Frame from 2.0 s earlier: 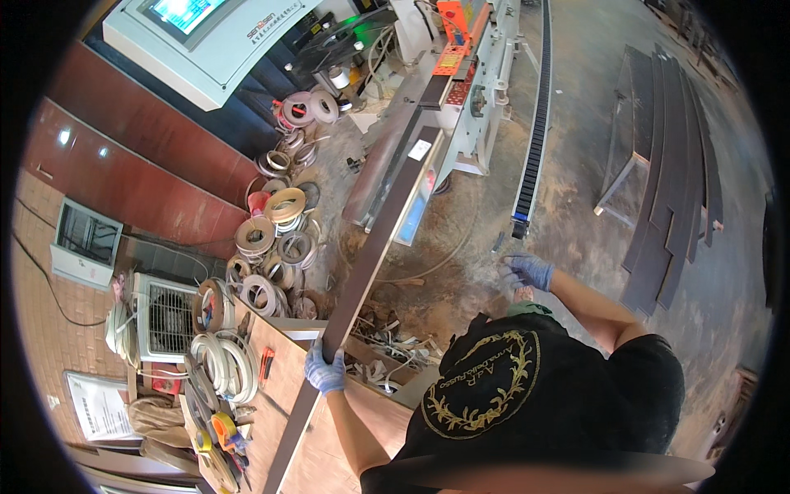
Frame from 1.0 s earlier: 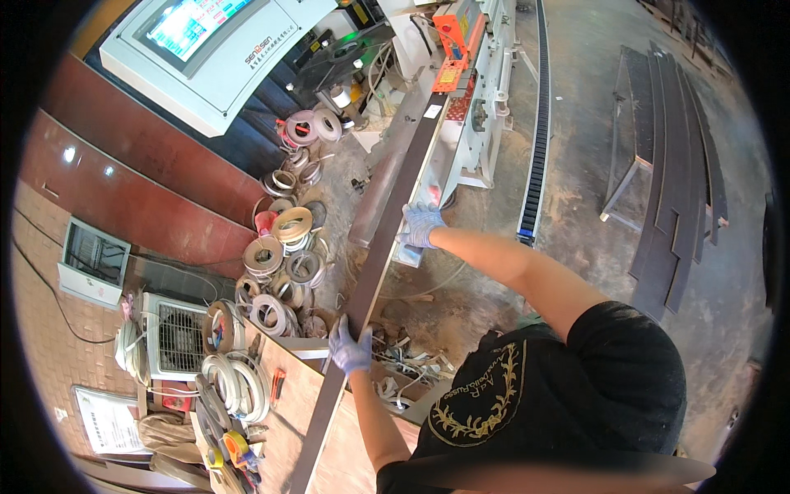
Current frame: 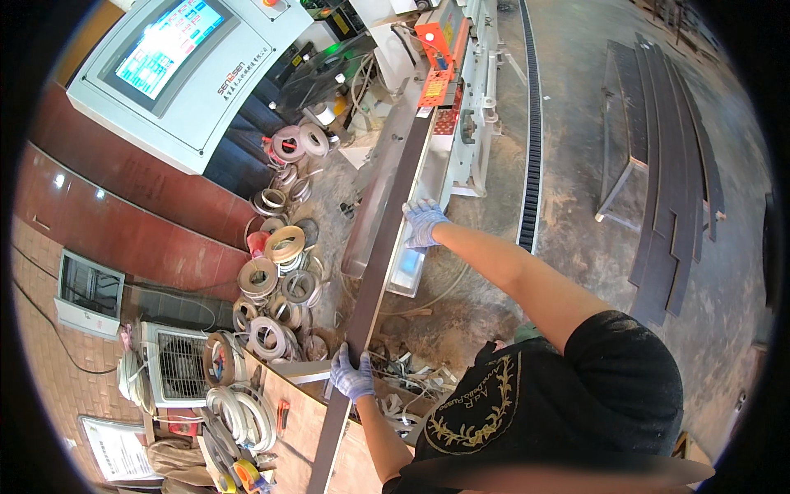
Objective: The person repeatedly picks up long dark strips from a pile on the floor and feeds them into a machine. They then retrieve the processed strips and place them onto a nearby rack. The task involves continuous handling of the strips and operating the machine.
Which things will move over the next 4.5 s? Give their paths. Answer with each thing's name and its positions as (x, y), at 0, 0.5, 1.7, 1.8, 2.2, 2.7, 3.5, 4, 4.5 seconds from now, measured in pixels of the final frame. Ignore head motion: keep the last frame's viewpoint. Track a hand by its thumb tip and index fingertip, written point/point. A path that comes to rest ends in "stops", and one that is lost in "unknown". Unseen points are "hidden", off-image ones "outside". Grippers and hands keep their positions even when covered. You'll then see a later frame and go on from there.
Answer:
long dark wood strip: (381, 253) (382, 251) (384, 245) (385, 244) (385, 246) (385, 244) (384, 243) (386, 238) (394, 216)

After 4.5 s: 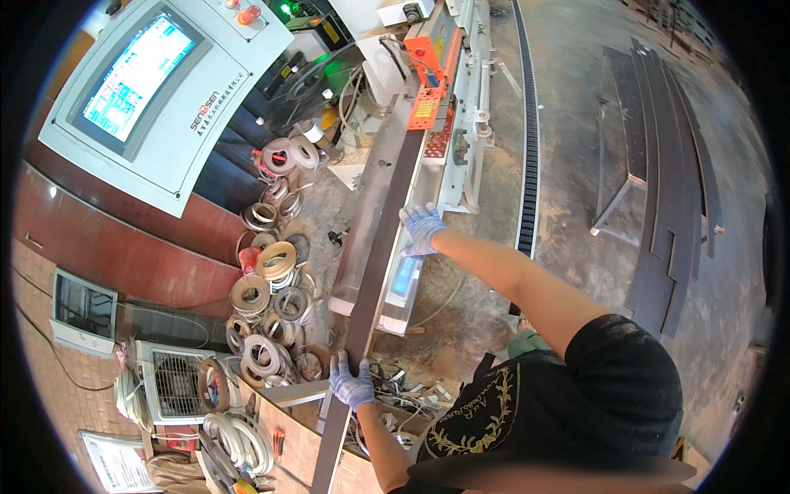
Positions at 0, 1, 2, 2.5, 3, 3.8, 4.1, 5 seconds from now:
long dark wood strip: (384, 245) (389, 175) (389, 175) (389, 175) (389, 175) hidden hidden hidden
long dark wood strip: hidden (665, 225) (662, 201) (662, 188) (662, 182) (576, 272) (574, 299) (419, 337)
left hand: (366, 361)/(343, 352) (497, 367)/(492, 352) (556, 351)/(550, 336) (522, 384)/(510, 374) (581, 330)/(574, 324) (425, 459)/(423, 439) (407, 453)/(410, 433) (363, 458)/(339, 464)
right hand: (404, 254)/(403, 209) (636, 336)/(641, 341) (621, 318)/(629, 310) (639, 246)/(653, 234) (608, 308)/(605, 300) (572, 273)/(558, 278) (593, 271)/(579, 276) (405, 349)/(400, 359)

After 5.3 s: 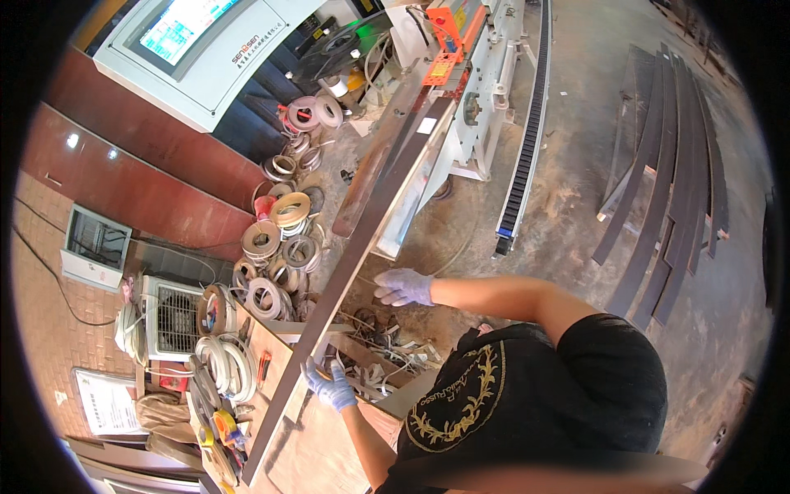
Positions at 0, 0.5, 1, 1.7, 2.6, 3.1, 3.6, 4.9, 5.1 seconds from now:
long dark wood strip: (358, 247) (363, 239) (368, 230) (370, 228) stops
left hand: (333, 363)/(306, 359) (313, 360)/(295, 350) (334, 345)/(315, 338) (334, 340)/(316, 330) stops
right hand: (379, 278)/(375, 281) (425, 256)/(424, 250) (381, 230)/(390, 201) (388, 235)/(387, 198) unknown

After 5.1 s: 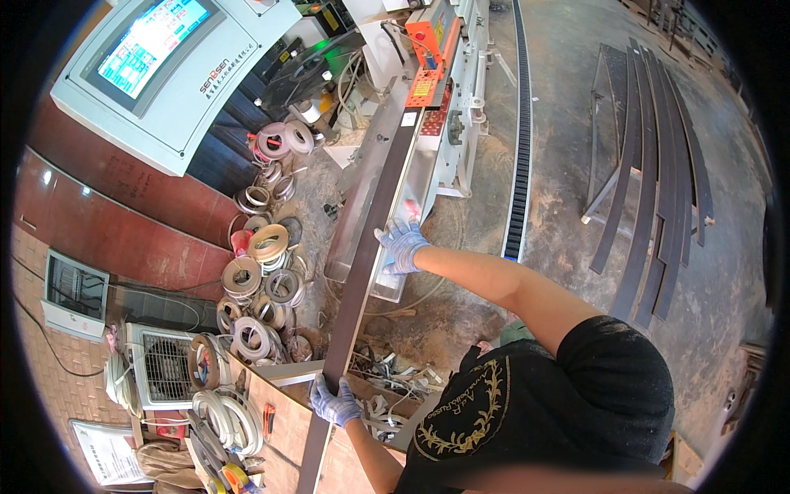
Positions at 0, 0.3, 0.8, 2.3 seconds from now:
long dark wood strip: (363, 259) (364, 259) (373, 235) (383, 179)
left hand: (342, 382)/(321, 377) (343, 380)/(321, 376) (355, 343)/(331, 340) (479, 358)/(469, 346)

